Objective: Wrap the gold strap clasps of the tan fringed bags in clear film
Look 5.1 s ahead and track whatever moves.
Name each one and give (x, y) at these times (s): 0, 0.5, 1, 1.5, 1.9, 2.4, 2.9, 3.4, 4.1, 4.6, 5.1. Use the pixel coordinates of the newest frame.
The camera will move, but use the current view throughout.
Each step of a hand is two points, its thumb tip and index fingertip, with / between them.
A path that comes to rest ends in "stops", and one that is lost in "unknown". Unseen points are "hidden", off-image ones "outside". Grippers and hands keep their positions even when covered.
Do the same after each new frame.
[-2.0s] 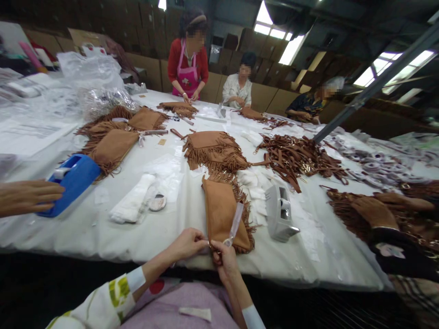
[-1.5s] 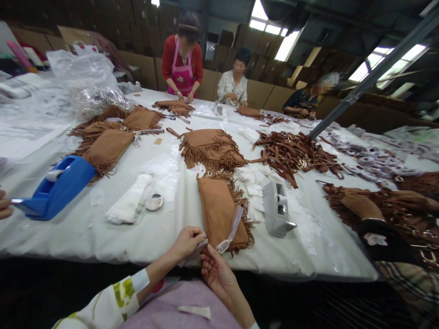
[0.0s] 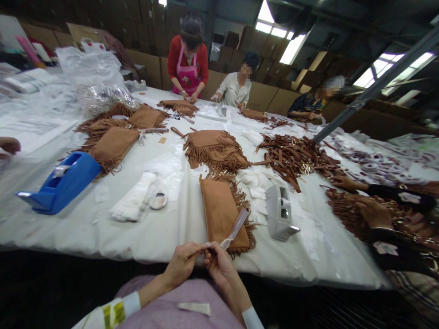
tan fringed bag: (224, 213) (223, 212) (226, 212) (235, 218) (234, 218) (230, 219) (220, 216) (212, 213) (213, 211) (215, 215) (217, 213)
strip of clear tape: hidden hidden hidden hidden (293, 225) (293, 236) (217, 254) (203, 252) hidden hidden hidden
left hand: (202, 250)/(210, 247) (204, 244)/(205, 247) (214, 243)/(207, 254) (210, 249)/(201, 261) (208, 249)/(200, 264) (207, 249)/(200, 263) (205, 254)/(203, 262) (199, 256)/(203, 258) (200, 249)/(204, 252) (204, 249)/(203, 253) (204, 242)/(201, 248)
right hand: (209, 242)/(209, 245) (206, 243)/(207, 249) (213, 242)/(214, 249) (308, 238)/(304, 239) (296, 222)/(293, 227) (294, 238)/(289, 244) (222, 254)/(222, 261) (204, 248)/(207, 263) (203, 247)/(205, 259) (206, 252)/(213, 247) (210, 260)/(216, 247)

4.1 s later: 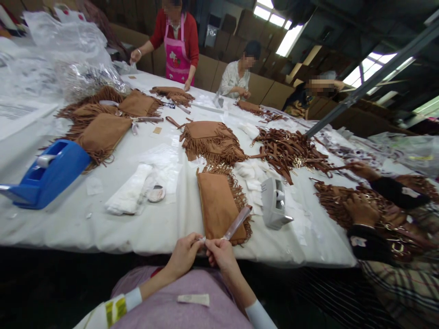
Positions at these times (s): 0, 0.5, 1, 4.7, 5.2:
tan fringed bag: (221, 205) (220, 206) (218, 205) (111, 118) (111, 118)
tan fringed bag: (208, 134) (208, 134) (208, 134) (222, 192) (225, 202)
left hand: (202, 240)/(206, 242) (207, 239)/(205, 243) (206, 234)/(203, 239) (235, 204)/(231, 205) (186, 199)/(188, 199)
right hand: (205, 238)/(207, 249) (208, 242)/(214, 238) (213, 250)/(217, 238) (246, 210)/(225, 214) (233, 209)/(229, 202)

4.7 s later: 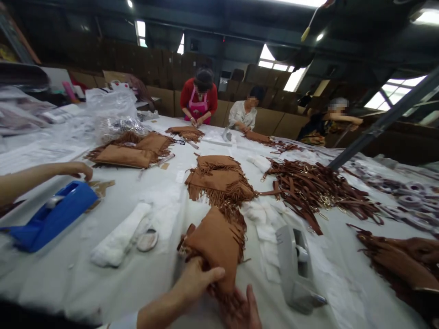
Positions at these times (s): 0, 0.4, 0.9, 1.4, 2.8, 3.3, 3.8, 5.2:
tan fringed bag: (217, 245) (215, 267) (216, 230) (216, 227) hidden hidden (216, 246) (215, 248)
left hand: (226, 270)/(223, 268) (161, 259)/(169, 256) (182, 290)/(191, 289) (170, 310)/(171, 317) (148, 254)/(148, 236) (138, 224)/(135, 223) (131, 226)/(131, 219) outside
right hand: (243, 279)/(218, 279) (223, 277)/(223, 262) (229, 239)/(233, 223) (228, 231)/(230, 228) unknown

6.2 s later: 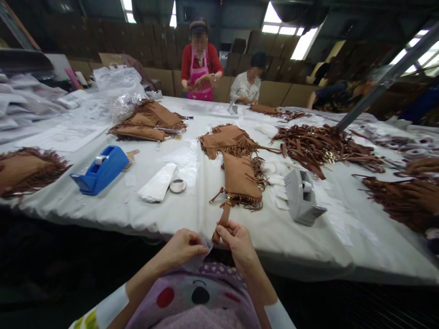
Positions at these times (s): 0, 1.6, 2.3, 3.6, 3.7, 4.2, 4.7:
tan fringed bag: (241, 177) (241, 181) (239, 190) (238, 196) (238, 195) (236, 198) (229, 202)
long clear film sleeve: (199, 258) (197, 254) (203, 235) (196, 245) (198, 245) (200, 249) (189, 247)
left hand: (207, 248)/(203, 253) (203, 247)/(197, 252) (211, 223)/(209, 230) (213, 231)/(209, 241) (214, 230)/(212, 238) (219, 223)/(218, 235) (204, 222)/(206, 222)
right hand: (216, 225)/(216, 225) (221, 211)/(217, 219) (211, 209)/(210, 216) (221, 209)/(223, 219) (221, 209)/(222, 215) (221, 212)/(219, 224) (208, 226)/(206, 235)

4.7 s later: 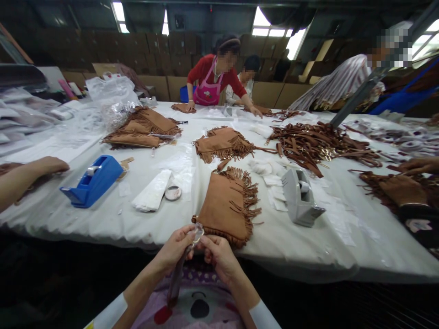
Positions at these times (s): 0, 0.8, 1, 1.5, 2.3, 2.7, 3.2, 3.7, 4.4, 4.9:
long clear film sleeve: (184, 259) (188, 243) (187, 246) (171, 272) (189, 245) (190, 243) (187, 245) (190, 245) (197, 242) (195, 244)
left hand: (198, 231)/(201, 230) (188, 233)/(188, 247) (189, 233)/(187, 248) (187, 242)/(188, 253) (188, 238)/(191, 241) (189, 239)/(192, 236) (192, 243)/(194, 240) (193, 242)/(192, 250) (197, 242)/(195, 252) (194, 246)/(190, 263)
right hand: (202, 234)/(202, 245) (193, 229)/(196, 233) (191, 229)/(194, 236) (194, 228)/(195, 236) (190, 233)/(191, 243) (193, 234)/(191, 239) (192, 233)/(195, 243) (204, 223)/(197, 233) (199, 229)/(201, 239) (285, 202)/(280, 213)

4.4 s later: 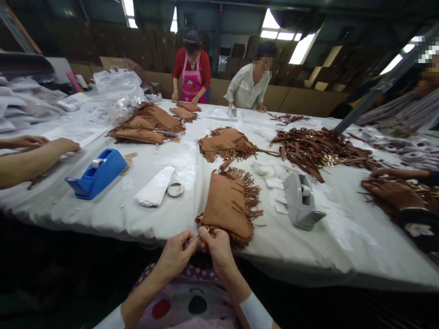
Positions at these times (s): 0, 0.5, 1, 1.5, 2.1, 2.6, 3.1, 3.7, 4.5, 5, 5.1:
long clear film sleeve: (196, 239) (195, 240) (198, 243) (197, 244) (196, 247) (198, 250) (201, 244) (204, 245) stops
strip of clear tape: hidden hidden (319, 214) (302, 245) (196, 248) hidden hidden hidden hidden hidden hidden
left hand: (197, 239)/(194, 248) (194, 242)/(188, 258) (196, 244)/(190, 261) unknown
right hand: (200, 225)/(200, 235) (284, 204)/(279, 214) (319, 208)/(317, 214) (301, 238)/(300, 248) (196, 247)/(198, 259) (195, 253)/(202, 264) (201, 245)/(206, 255) (202, 244)/(205, 257) (205, 248)/(205, 245) (202, 251)/(200, 244) (202, 250)/(200, 245)

